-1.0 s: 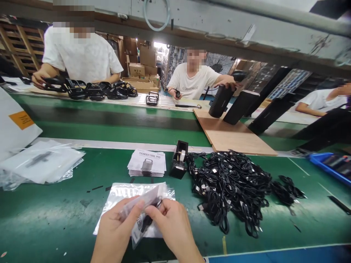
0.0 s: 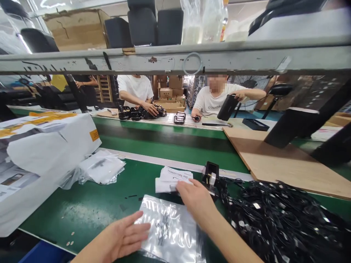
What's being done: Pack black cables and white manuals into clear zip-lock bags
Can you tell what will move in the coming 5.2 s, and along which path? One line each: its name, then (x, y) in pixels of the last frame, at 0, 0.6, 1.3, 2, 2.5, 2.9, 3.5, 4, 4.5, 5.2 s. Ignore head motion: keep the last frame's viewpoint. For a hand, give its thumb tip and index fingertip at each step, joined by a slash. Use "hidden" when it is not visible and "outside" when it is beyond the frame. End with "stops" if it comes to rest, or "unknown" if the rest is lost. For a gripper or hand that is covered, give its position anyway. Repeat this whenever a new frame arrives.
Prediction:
white Thunder Trail Pro manual: (174, 184) (215, 244) (234, 249) outside (186, 229) (197, 243) (198, 247) (198, 250) (190, 237) (169, 216)
clear zip-lock bag: (167, 229) (167, 229) (167, 229) (166, 226) (165, 225) (163, 223) (165, 225) (166, 226) (165, 225) (168, 219)
right hand: (184, 194)/(175, 193) (230, 249)/(224, 232) (244, 255)/(237, 248) outside (192, 233)/(191, 245) (210, 241)/(201, 244) (214, 250)/outside (213, 253)/outside (210, 245)/(212, 257) (186, 234)/(183, 237)

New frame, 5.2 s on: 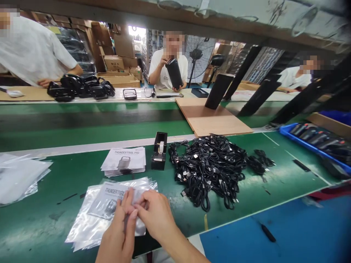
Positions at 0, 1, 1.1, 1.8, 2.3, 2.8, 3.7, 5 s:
white Thunder Trail Pro manual: (112, 202) (112, 203) (112, 204) (113, 211) (100, 238) (116, 217) (122, 211) (119, 210)
clear zip-lock bag: (112, 205) (113, 207) (112, 207) (115, 212) (106, 234) (117, 216) (121, 212) (122, 211)
coiled black USB cable: hidden (162, 184) (153, 196) (134, 215) (103, 246) (120, 218) (123, 219) (126, 214)
left hand: (134, 213)/(131, 191) (133, 207)/(132, 191) (133, 207)/(133, 191) (117, 198)/(122, 201) (90, 213)/(115, 176) (113, 193)/(120, 192) (95, 194)/(102, 179) (112, 196)/(115, 199)
right hand: (136, 207)/(134, 211) (174, 184)/(172, 190) (167, 192)/(165, 200) (116, 209)/(114, 216) (88, 216)/(99, 211) (140, 187)/(140, 193) (138, 190)/(134, 200) (152, 162)/(152, 168)

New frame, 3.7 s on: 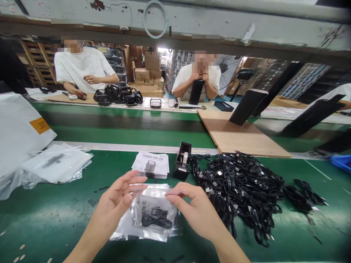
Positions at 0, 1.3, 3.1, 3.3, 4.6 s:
white Thunder Trail Pro manual: (151, 164) (151, 164) (150, 164) (150, 164) (196, 215)
left hand: (136, 189)/(138, 177) (144, 194)/(144, 199) unknown
right hand: (170, 195)/(166, 203) (180, 170)/(178, 176) (160, 170)/(156, 172) (158, 174)/(151, 174) (209, 223)/(202, 214)

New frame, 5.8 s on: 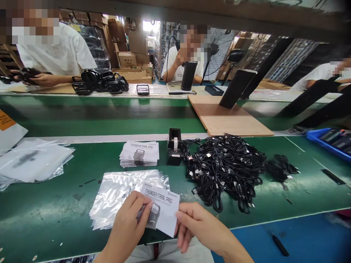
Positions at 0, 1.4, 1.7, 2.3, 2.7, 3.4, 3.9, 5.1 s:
white Thunder Trail Pro manual: (159, 208) (122, 196) (122, 196) (119, 200) (119, 230) (138, 200) (143, 193) (134, 197)
clear zip-lock bag: (126, 197) (124, 197) (124, 198) (124, 200) (130, 223) (140, 200) (143, 197) (137, 199)
coiled black USB cable: hidden (149, 196) (152, 199) (120, 201) (115, 243) (139, 203) (144, 199) (133, 209)
left hand: (148, 203)/(150, 205) (146, 199)/(148, 205) (139, 198)/(140, 207) (122, 182)/(123, 190) (104, 201)/(131, 174) (128, 184)/(135, 183) (139, 178)/(132, 194) (126, 191)/(128, 197)
right hand: (173, 209)/(175, 224) (157, 195)/(155, 202) (156, 193)/(156, 199) (122, 199)/(129, 201) (100, 228)/(111, 218) (160, 176)/(150, 175) (183, 154)/(176, 150) (137, 189)/(147, 208)

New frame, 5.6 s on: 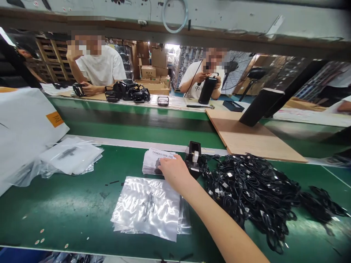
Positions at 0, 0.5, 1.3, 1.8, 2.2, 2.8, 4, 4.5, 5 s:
white Thunder Trail Pro manual: (159, 161) (149, 172) (204, 213) (195, 219) (187, 224) (178, 202) (173, 199) (174, 193) (167, 200)
clear zip-lock bag: (148, 207) (148, 207) (147, 202) (148, 203) (145, 202) (142, 200) (144, 203) (142, 202) (141, 202)
right hand: (161, 166)/(162, 165) (163, 180)/(156, 181) (217, 219)/(210, 210) (208, 225)/(202, 218) (202, 229)/(197, 235) (195, 204)/(196, 209) (192, 201)/(195, 206) (190, 196)/(195, 201) (184, 200)/(187, 209)

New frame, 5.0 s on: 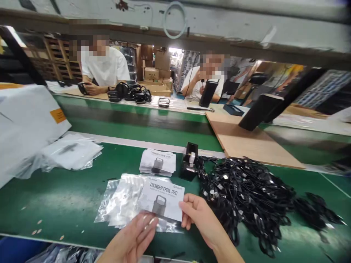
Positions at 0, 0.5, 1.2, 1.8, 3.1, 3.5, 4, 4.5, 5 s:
white Thunder Trail Pro manual: (162, 199) (165, 210) (168, 204) (166, 207) (168, 201) (178, 201) (175, 202) (164, 209) (157, 210)
clear zip-lock bag: (136, 199) (134, 199) (136, 196) (126, 197) (127, 189) (142, 189) (146, 190) (146, 196) (146, 199)
right hand: (178, 198)/(181, 208) (182, 209)/(184, 221) (185, 206)/(185, 217) (183, 213)/(184, 226) (176, 214)/(180, 191) (175, 204)/(179, 198) (175, 203)/(178, 194) (174, 219)/(175, 222) (174, 215)/(178, 227)

